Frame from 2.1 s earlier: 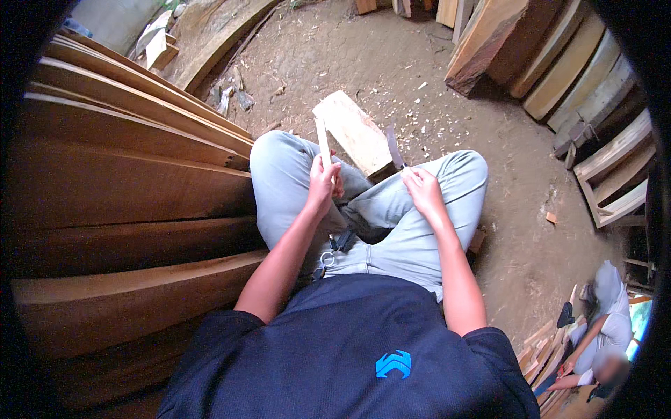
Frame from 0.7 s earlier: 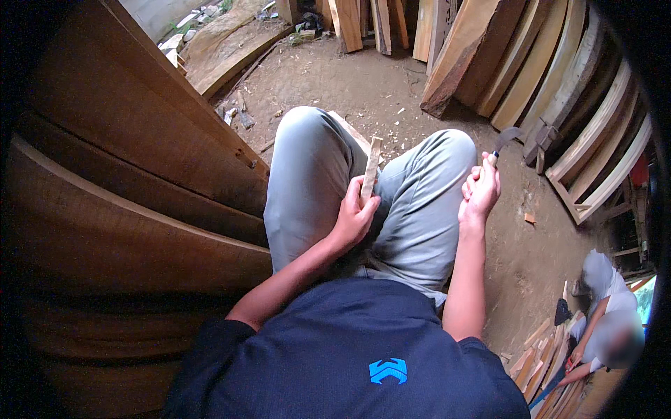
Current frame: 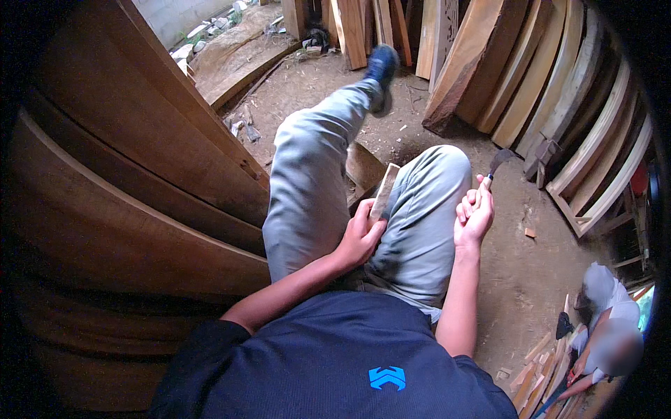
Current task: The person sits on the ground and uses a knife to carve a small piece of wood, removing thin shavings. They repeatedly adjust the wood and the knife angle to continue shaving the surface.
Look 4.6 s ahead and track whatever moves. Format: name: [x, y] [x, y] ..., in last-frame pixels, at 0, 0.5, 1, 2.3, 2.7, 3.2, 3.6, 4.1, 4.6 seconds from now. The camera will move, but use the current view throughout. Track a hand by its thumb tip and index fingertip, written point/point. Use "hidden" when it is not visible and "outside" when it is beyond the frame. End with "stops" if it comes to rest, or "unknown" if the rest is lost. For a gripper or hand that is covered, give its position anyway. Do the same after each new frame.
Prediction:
small pale wooden stick: [384, 194] [358, 192] [334, 190] [295, 121] [294, 127] [295, 130] [292, 132] [313, 124] [305, 125]
curved knife with wooden handle: [490, 176] [488, 175] [533, 180] [352, 158] stops
left hand: [383, 223]/[380, 208] [362, 214]/[357, 202] [342, 208]/[338, 202] [311, 134]/[304, 135] [310, 136]/[302, 137] [311, 141]/[304, 143] [311, 143]/[304, 144] [334, 139]/[323, 139] [321, 139]/[316, 137]
right hand: [487, 185]/[479, 177] [485, 187]/[479, 177] [535, 200]/[527, 181] [406, 134]/[415, 130] [425, 141]/[428, 145] [422, 107]/[422, 116] [291, 115]/[304, 133] [310, 125]/[312, 132] [373, 132]/[375, 126]

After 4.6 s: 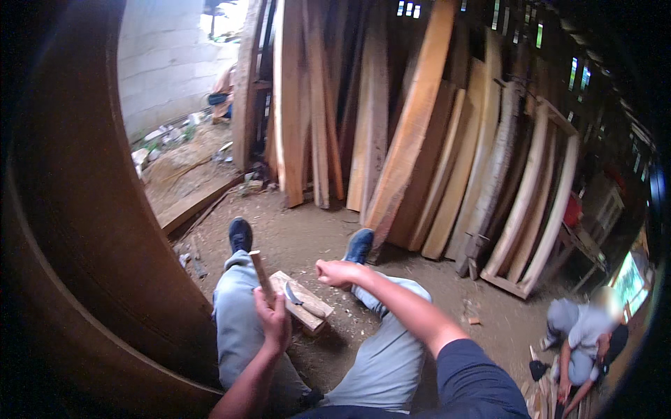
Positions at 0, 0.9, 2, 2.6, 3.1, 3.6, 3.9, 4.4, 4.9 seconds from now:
small pale wooden stick: [263, 280] [240, 211] [204, 128] [288, 200] [306, 243] [283, 264] [277, 270] [279, 289] [292, 298]
curved knife with wooden handle: [302, 304] [302, 304] [302, 304] [302, 304] [302, 304] [302, 304] [302, 304] [333, 284] [323, 288]
left hand: [279, 293]/[274, 291] [252, 234]/[243, 228] [203, 147]/[197, 143] [278, 209]/[274, 203] [300, 251]/[298, 248] [282, 269]/[278, 266] [273, 275]/[270, 271] [272, 292]/[267, 291] [287, 302]/[282, 310]
right hand: [320, 279]/[321, 273] [357, 282]/[359, 280] [354, 282]/[354, 281] [349, 276]/[345, 276] [312, 305]/[316, 303] [321, 307]/[325, 293] [317, 313]/[320, 300] [348, 288]/[350, 288] [330, 294]/[334, 295]

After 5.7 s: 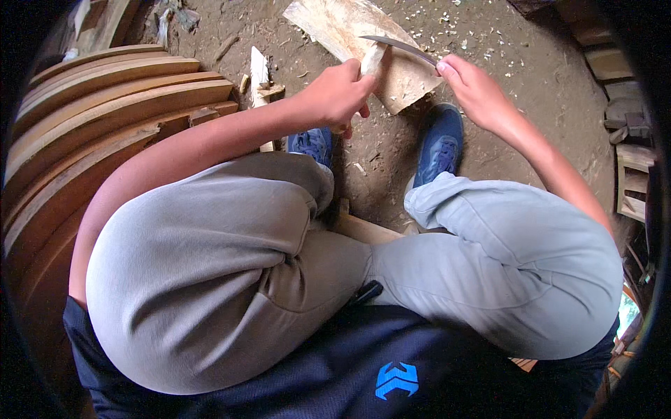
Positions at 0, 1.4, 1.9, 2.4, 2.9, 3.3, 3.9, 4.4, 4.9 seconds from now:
small pale wooden stick: [367, 73] [375, 79] [376, 76] [365, 77] [359, 68] [354, 71] [357, 73] [356, 52] [350, 22]
curved knife with wooden handle: [432, 62] [428, 53] [430, 43] [441, 52] [440, 52] [434, 62] [430, 47] [426, 45] [415, 48]
left hand: [374, 76]/[363, 84] [395, 68]/[377, 97] [395, 63]/[380, 93] [376, 64]/[363, 89] [369, 56]/[359, 82] [371, 76]/[360, 86] [376, 71]/[372, 82] [365, 51]/[362, 67] [362, 8]/[364, 22]
right hand: [442, 66]/[445, 73] [446, 55]/[454, 63] [429, 48]/[445, 52] [442, 55]/[452, 67] [435, 53]/[442, 66] [427, 62]/[437, 76] [419, 53]/[435, 57] [417, 49]/[427, 44] [406, 47]/[417, 36]

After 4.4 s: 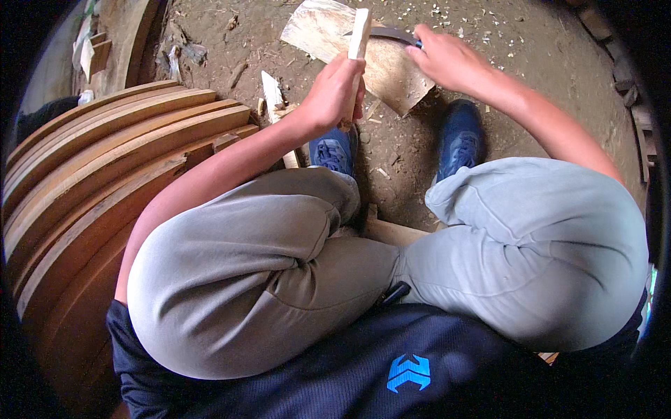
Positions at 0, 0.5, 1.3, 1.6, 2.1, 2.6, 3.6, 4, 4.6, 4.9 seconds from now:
small pale wooden stick: [354, 63] [340, 36] [335, 18] [325, 15] [338, 11] [348, 20] [361, 8] [372, 15] stops
curved knife with wooden handle: [415, 43] [396, 50] [407, 58] stops
left hand: [361, 60]/[363, 76] [347, 21]/[354, 33] [335, 8]/[341, 20] [330, 2]/[335, 14] [326, 2]/[322, 11] [331, 5]/[333, 16] [308, 2]/[307, 8] [327, 13]/[323, 29] [336, 10]/[318, 36] [333, 15]/[322, 34]
right hand: [414, 48]/[424, 41] [401, 49]/[409, 35] [387, 46]/[368, 26] [387, 44]/[374, 27] [403, 20]/[389, 42] [392, 38]/[403, 69] [415, 19]/[405, 14] [414, 25]/[412, 17] [414, 30]/[418, 19] [411, 26]/[418, 13]

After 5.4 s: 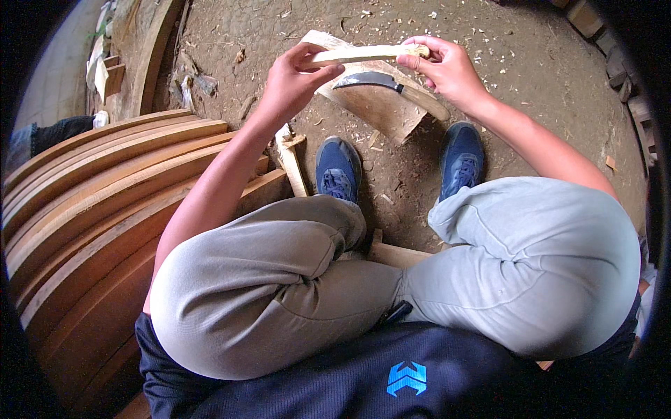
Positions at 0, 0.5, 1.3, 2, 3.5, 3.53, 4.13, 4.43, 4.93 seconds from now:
small pale wooden stick: [365, 53] [370, 80] [367, 106] [376, 108] [355, 82] [350, 81] [326, 79] [328, 88] [335, 101]
curved knife with wooden handle: [398, 87] [398, 87] [398, 87] [398, 87] [398, 87] [398, 87] [400, 84] [410, 60] [393, 62]
left hand: [340, 69]/[327, 54] [360, 111]/[349, 99] [365, 118]/[356, 112] [378, 119]/[365, 124] [351, 69]/[361, 87] [349, 69]/[359, 87] [335, 76]/[337, 91] [332, 73]/[341, 95] [342, 90]/[347, 109]
right hand: [400, 61]/[403, 48] [393, 79]/[392, 58] [382, 107]/[384, 96] [395, 101]/[391, 92] [371, 85]/[368, 80] [373, 83]/[370, 77] [412, 93]/[415, 70] [418, 69]/[426, 62] [394, 63]/[414, 69]

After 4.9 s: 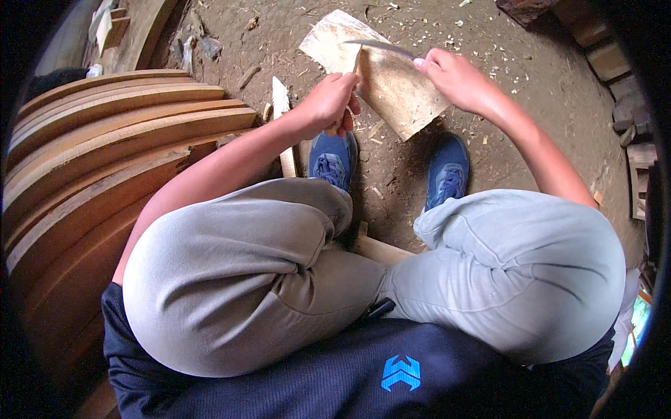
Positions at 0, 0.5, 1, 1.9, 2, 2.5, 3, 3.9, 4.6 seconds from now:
small pale wooden stick: [347, 84] [356, 88] [362, 88] [359, 88] [358, 88] [367, 91] [347, 80] [390, 70] [384, 75]
curved knife with wooden handle: [414, 58] [409, 63] [419, 54] [421, 58] [420, 58] [423, 60] [417, 57] [446, 43] [447, 35]
left hand: [357, 74]/[358, 94] [371, 79]/[366, 97] [377, 90]/[364, 93] [368, 99]/[361, 112] [367, 99]/[360, 116] [368, 105]/[375, 112] [381, 102]/[381, 90] [355, 59]/[356, 63] [368, 88]/[355, 92]
right hand: [417, 59]/[433, 69] [414, 65]/[430, 76] [424, 54]/[438, 67] [425, 57]/[438, 73] [425, 57]/[438, 73] [422, 52]/[430, 72] [404, 67]/[415, 79] [422, 58]/[433, 63] [428, 55]/[434, 51]

